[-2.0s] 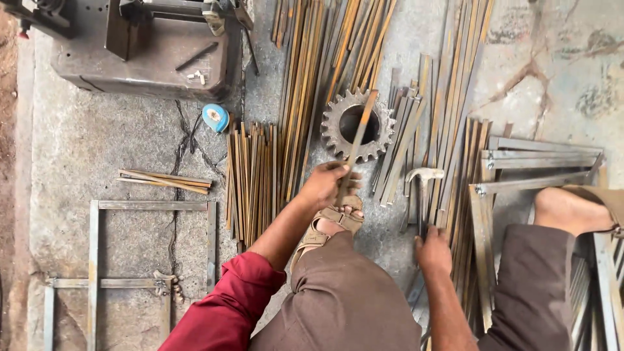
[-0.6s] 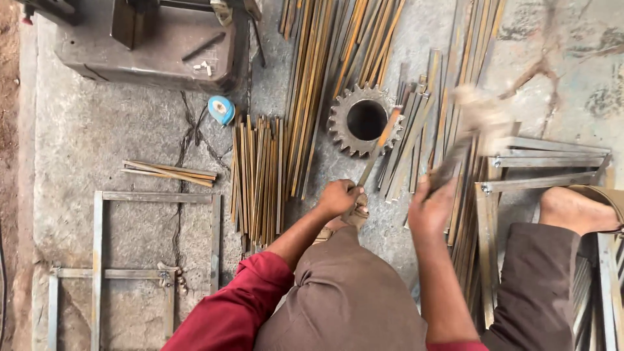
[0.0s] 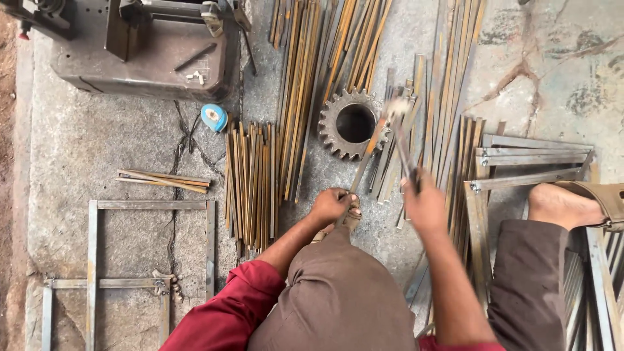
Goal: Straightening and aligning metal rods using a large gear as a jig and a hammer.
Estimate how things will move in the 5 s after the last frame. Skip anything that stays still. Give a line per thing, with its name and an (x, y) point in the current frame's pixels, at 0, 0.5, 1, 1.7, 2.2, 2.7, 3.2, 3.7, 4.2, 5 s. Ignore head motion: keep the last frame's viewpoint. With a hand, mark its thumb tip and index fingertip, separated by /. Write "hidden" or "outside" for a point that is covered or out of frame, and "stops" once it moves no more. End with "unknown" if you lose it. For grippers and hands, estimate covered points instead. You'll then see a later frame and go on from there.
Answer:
rusty flat metal bar: (368, 156) (366, 159) (385, 139) (366, 145) (375, 109) (374, 115) (372, 110) (372, 127) (394, 125) (369, 150)
steel claw hammer: (405, 149) (419, 167) (428, 245) (425, 240) (417, 168) (396, 147) (411, 156) (392, 156) (418, 216) (400, 152)
left hand: (355, 196)/(352, 198) (352, 197)/(348, 196) (381, 146)/(398, 153) (353, 190)/(355, 191) (357, 148)/(355, 161) (358, 156)/(354, 170) (358, 154)/(355, 175) (355, 168)/(348, 184) (390, 134)/(396, 148) (359, 172)/(357, 181)
right hand: (410, 179)/(421, 168) (425, 197)/(422, 198) (429, 266)/(425, 263) (424, 266)/(428, 257) (408, 205)/(424, 188) (397, 178)/(409, 161) (399, 194)/(414, 177) (393, 184)/(406, 170) (411, 246)/(420, 234) (400, 183)/(413, 166)

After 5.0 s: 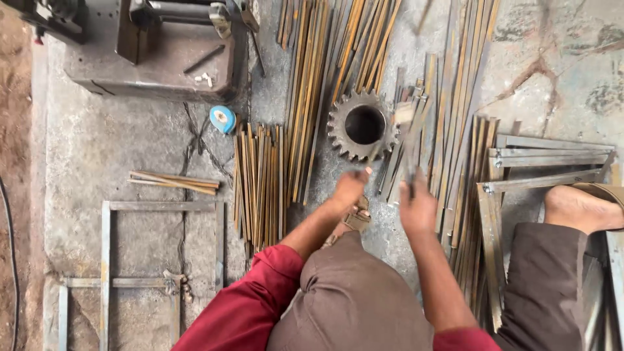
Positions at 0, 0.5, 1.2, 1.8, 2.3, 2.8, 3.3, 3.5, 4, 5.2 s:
rusty flat metal bar: (376, 149) (379, 155) (379, 166) (407, 137) (376, 144) (380, 157) (379, 150) (376, 159) (413, 185) (393, 131)
steel claw hammer: (409, 152) (414, 155) (432, 146) (442, 215) (457, 175) (417, 149) (412, 134) (416, 142) (432, 198) (436, 195)
left hand: (366, 172)/(364, 181) (363, 181)/(368, 199) (358, 198)/(370, 211) (406, 147)/(418, 147) (365, 170)/(368, 182) (366, 185)/(368, 198) (363, 182)/(372, 199) (362, 184)/(372, 200) (403, 177)/(406, 193) (392, 162)/(394, 167)
right hand: (408, 184)/(421, 167) (414, 189)/(427, 173) (429, 176)/(432, 163) (439, 240)/(449, 233) (426, 198)/(443, 181) (418, 184)/(435, 165) (411, 170)/(422, 151) (420, 172)/(427, 156) (412, 186)/(416, 159) (432, 218)/(444, 216)

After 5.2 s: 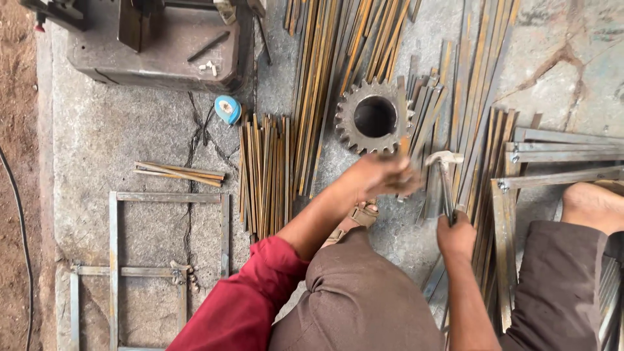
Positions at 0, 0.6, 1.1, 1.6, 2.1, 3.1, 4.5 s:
rusty flat metal bar: (403, 125) (387, 143) (388, 147) (382, 154) (409, 138) (416, 139) (380, 134)
steel claw hammer: (447, 191) (427, 139) (456, 112) (429, 142) (454, 212) (455, 211) (431, 139)
left hand: (401, 158)/(404, 163) (377, 191)/(371, 197) (376, 199)/(367, 208) (370, 201)/(364, 202) (409, 141)/(416, 163) (410, 136)/(439, 149) (363, 175)/(369, 184)
right hand: (442, 215)/(454, 212) (414, 171)/(425, 171) (436, 152)/(450, 151) (424, 173)/(436, 175) (442, 236)/(454, 242) (441, 235)/(454, 240) (414, 174)/(429, 170)

